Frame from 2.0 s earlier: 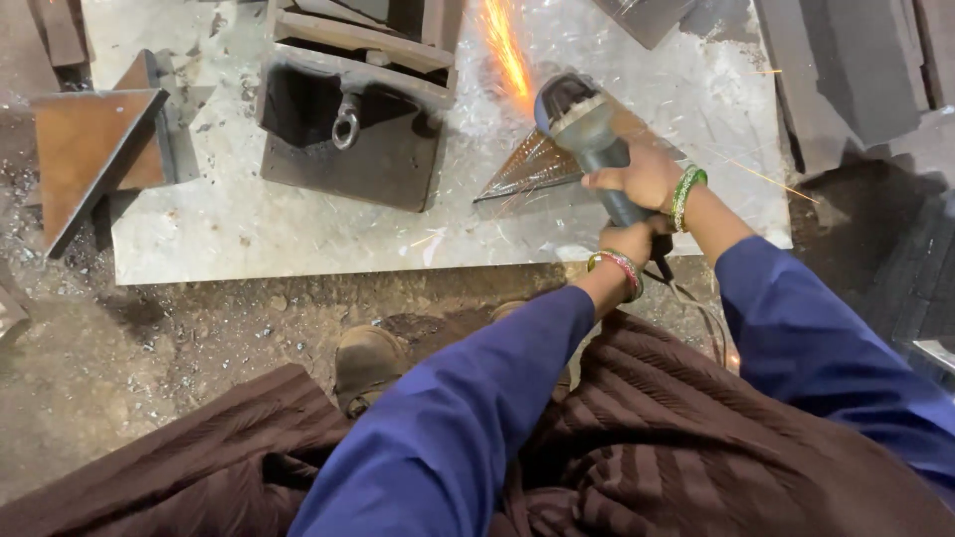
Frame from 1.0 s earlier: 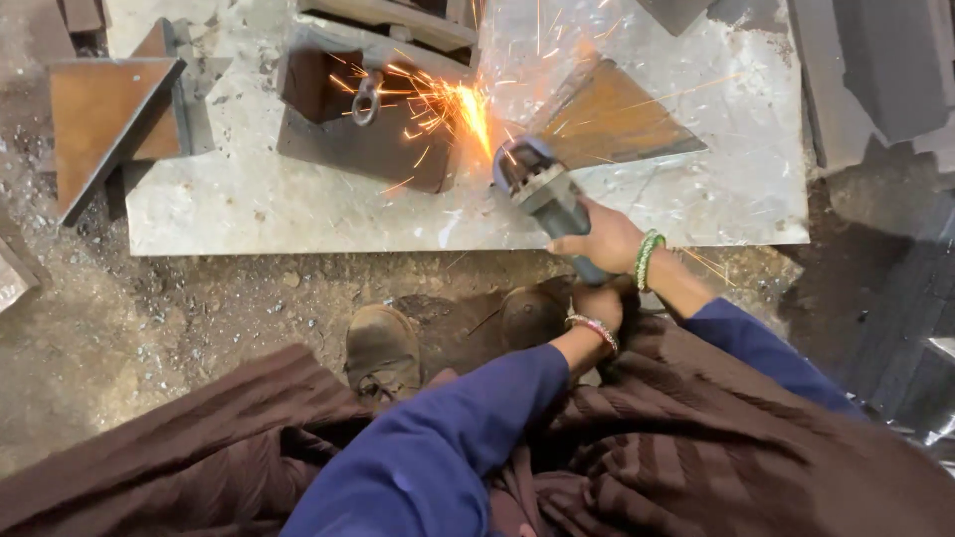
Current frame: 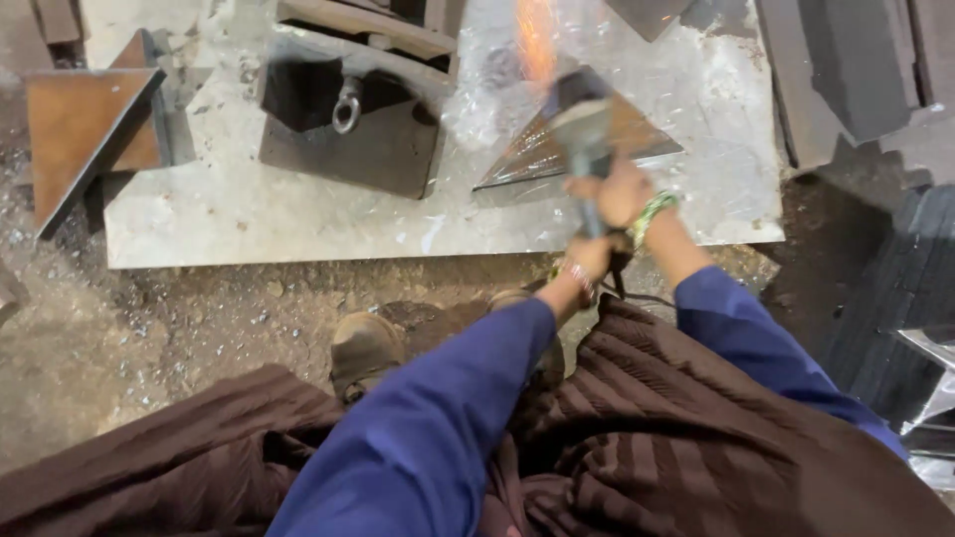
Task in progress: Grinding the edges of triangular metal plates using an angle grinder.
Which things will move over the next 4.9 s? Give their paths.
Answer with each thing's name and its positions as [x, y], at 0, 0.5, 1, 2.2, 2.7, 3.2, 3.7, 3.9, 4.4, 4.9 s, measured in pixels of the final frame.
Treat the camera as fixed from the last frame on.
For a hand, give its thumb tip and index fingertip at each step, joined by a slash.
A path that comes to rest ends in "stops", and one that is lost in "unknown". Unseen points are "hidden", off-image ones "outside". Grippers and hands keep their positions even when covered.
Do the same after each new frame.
grey angle grinder: [583, 142] [610, 112] [624, 110] [684, 174] [651, 154] [606, 159] [623, 160] [650, 153] [630, 152] [612, 150]
left hand: [628, 242]/[623, 242] [642, 211]/[643, 212] [654, 202]/[652, 209] [682, 273]/[664, 277] [664, 252]/[653, 251] [638, 273]/[626, 269] [651, 266]/[638, 267] [649, 262]/[637, 262] [671, 259]/[662, 256] [660, 253]/[643, 247]
right hand: [569, 182]/[608, 152] [586, 147]/[616, 128] [604, 139]/[621, 127] [660, 191]/[670, 199] [627, 176]/[646, 174] [589, 197]/[611, 189] [610, 189]/[623, 181] [621, 180]/[633, 177] [616, 184]/[631, 170] [594, 193]/[610, 175]

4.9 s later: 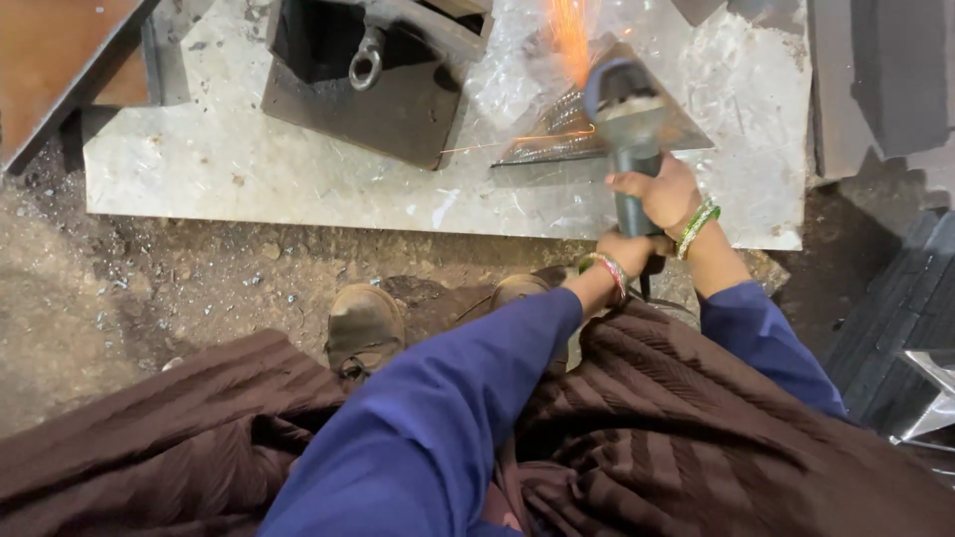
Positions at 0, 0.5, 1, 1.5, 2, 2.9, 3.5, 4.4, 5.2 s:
grey angle grinder: [633, 137] [581, 182] [641, 178] [694, 172] [647, 179] [654, 163] [669, 157] [657, 173] [696, 158]
left hand: [669, 247]/[651, 240] [635, 277]/[627, 261] [641, 288]/[638, 279] [665, 283]/[652, 274] [643, 274]/[635, 264] [656, 280]/[647, 266] [671, 273]/[649, 264] [653, 275]/[637, 265] [694, 262]/[677, 267]
right hand: [613, 180]/[629, 163] [576, 226]/[608, 192] [605, 215]/[645, 201] [652, 201]/[677, 194] [615, 220]/[637, 202] [633, 197]/[653, 186] [647, 186]/[664, 176] [622, 214]/[640, 200] [684, 172]/[691, 178]

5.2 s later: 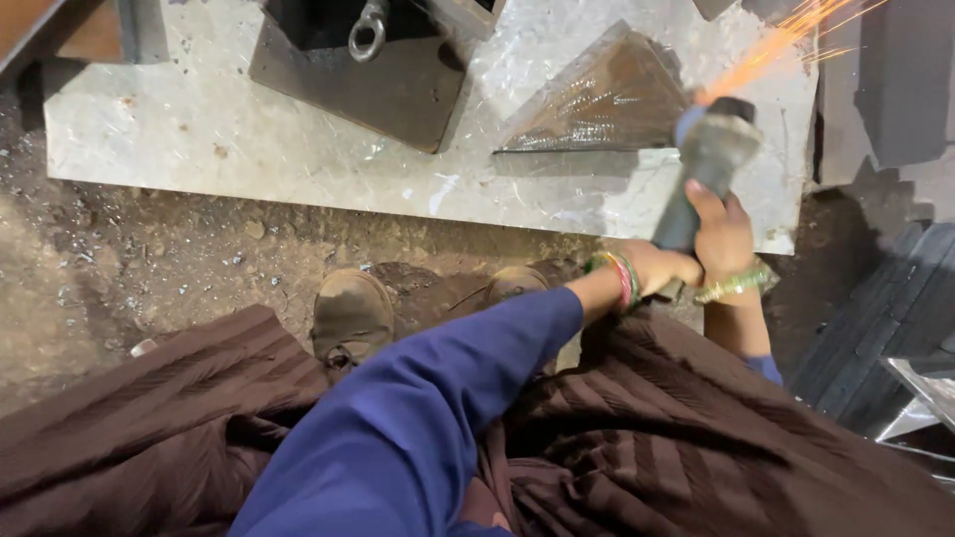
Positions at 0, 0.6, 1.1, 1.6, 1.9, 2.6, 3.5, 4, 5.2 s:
grey angle grinder: [707, 170] [673, 99] [702, 159] [698, 169] [705, 160] [701, 196] [633, 103] [609, 107] [550, 178]
left hand: [698, 274]/[679, 278] [682, 208]/[666, 221] [692, 263]/[672, 272] [679, 263]/[655, 269] [683, 264]/[661, 268] [680, 295]/[658, 295] [685, 203]/[677, 198] [668, 201]/[663, 196] [618, 260]/[615, 257]
right hand: [695, 183]/[699, 190] [665, 119]/[675, 127] [696, 172]/[699, 176] [688, 193]/[692, 189] [700, 181]/[699, 177] [693, 211]/[697, 213] [623, 151]/[662, 108] [603, 160]/[645, 105] [564, 232]/[593, 175]

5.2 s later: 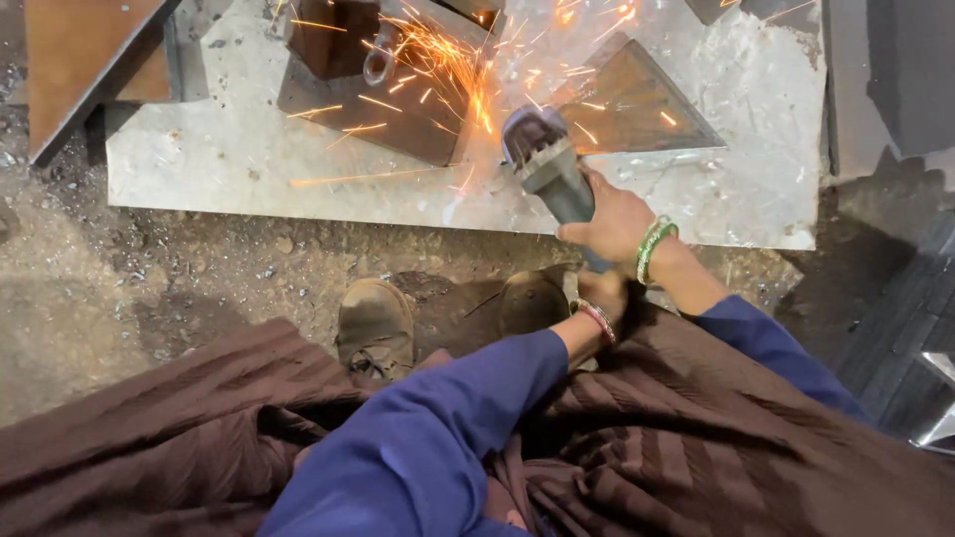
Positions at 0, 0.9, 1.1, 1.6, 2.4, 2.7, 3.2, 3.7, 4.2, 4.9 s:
grey angle grinder: [555, 179] [673, 185] [610, 191] [662, 203] [746, 188] [621, 187] [740, 183] [609, 170] [694, 151] [704, 152]
left hand: [629, 257]/[626, 253] [664, 292]/[661, 289] [625, 298]/[626, 296] [666, 313]/[666, 306] [718, 302]/[703, 303] [650, 304]/[651, 290] [721, 291]/[707, 286] [643, 278]/[634, 268] [690, 263]/[679, 265] [691, 262]/[674, 266]
right hand: [570, 230]/[597, 173] [638, 222]/[679, 204] [591, 236]/[636, 201] [633, 251]/[684, 215] [710, 218]/[741, 208] [611, 243]/[654, 200] [701, 213]/[735, 202] [602, 217]/[632, 174] [688, 170]/[694, 163] [693, 167]/[696, 166]

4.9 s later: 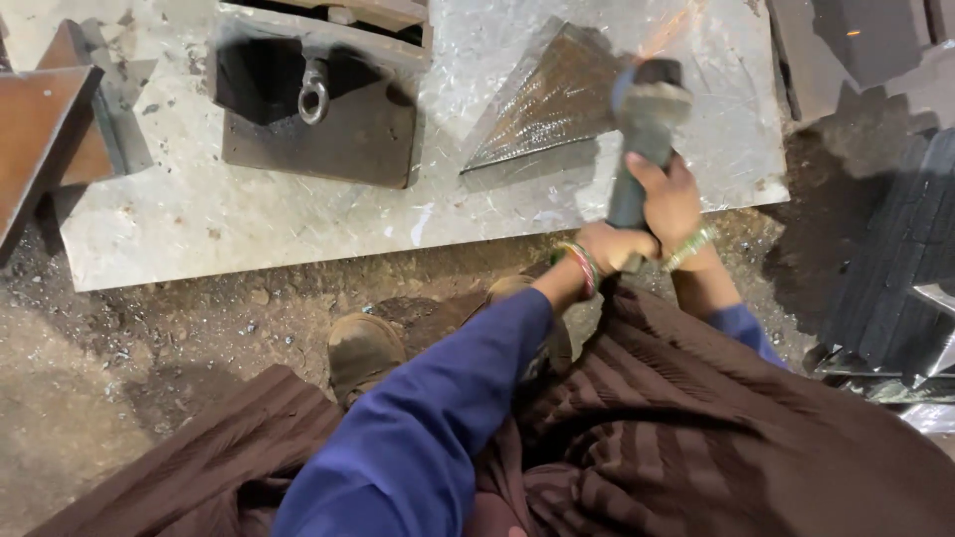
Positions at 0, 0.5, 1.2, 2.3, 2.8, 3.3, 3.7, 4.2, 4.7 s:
grey angle grinder: [646, 139] [658, 146] [635, 143] [615, 80] [616, 87] [596, 88] [565, 113] [548, 131] [532, 168]
left hand: [654, 252]/[640, 257] [658, 259]/[643, 261] [637, 250]/[630, 252] [655, 187]/[648, 184] [659, 193]/[653, 190] [646, 193]/[633, 188] [647, 195]/[635, 191] [625, 212]/[623, 210] [607, 243]/[605, 237]
right hand: [636, 157]/[642, 154] [641, 170]/[650, 159] [617, 166]/[630, 156] [583, 128]/[614, 101] [583, 136]/[617, 109] [566, 145]/[589, 112] [555, 173]/[573, 131] [539, 188]/[560, 140] [536, 218]/[554, 176]

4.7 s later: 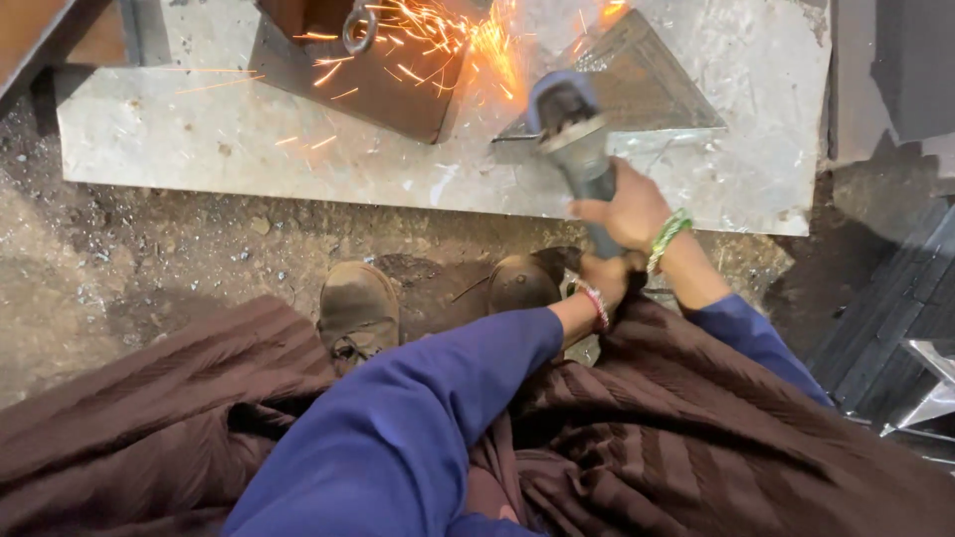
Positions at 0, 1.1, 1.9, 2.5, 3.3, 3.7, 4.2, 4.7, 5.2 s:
grey angle grinder: [580, 157] [580, 150] [607, 154] [592, 161] [683, 142] [657, 143] [656, 141] [668, 155] [571, 165]
left hand: [636, 246]/[635, 240] [643, 244]/[639, 234] [626, 255]/[631, 247] [621, 273]/[628, 271] [670, 261]/[659, 262] [675, 260]/[662, 265] [661, 255]/[650, 257] [666, 263]/[645, 256] [623, 268]/[615, 263]
right hand: [578, 207]/[603, 168] [588, 197]/[623, 155] [601, 210]/[639, 172] [590, 215]/[631, 179] [660, 172]/[672, 167] [650, 175]/[657, 169] [634, 181]/[643, 169] [643, 192]/[650, 184] [576, 203]/[591, 181]

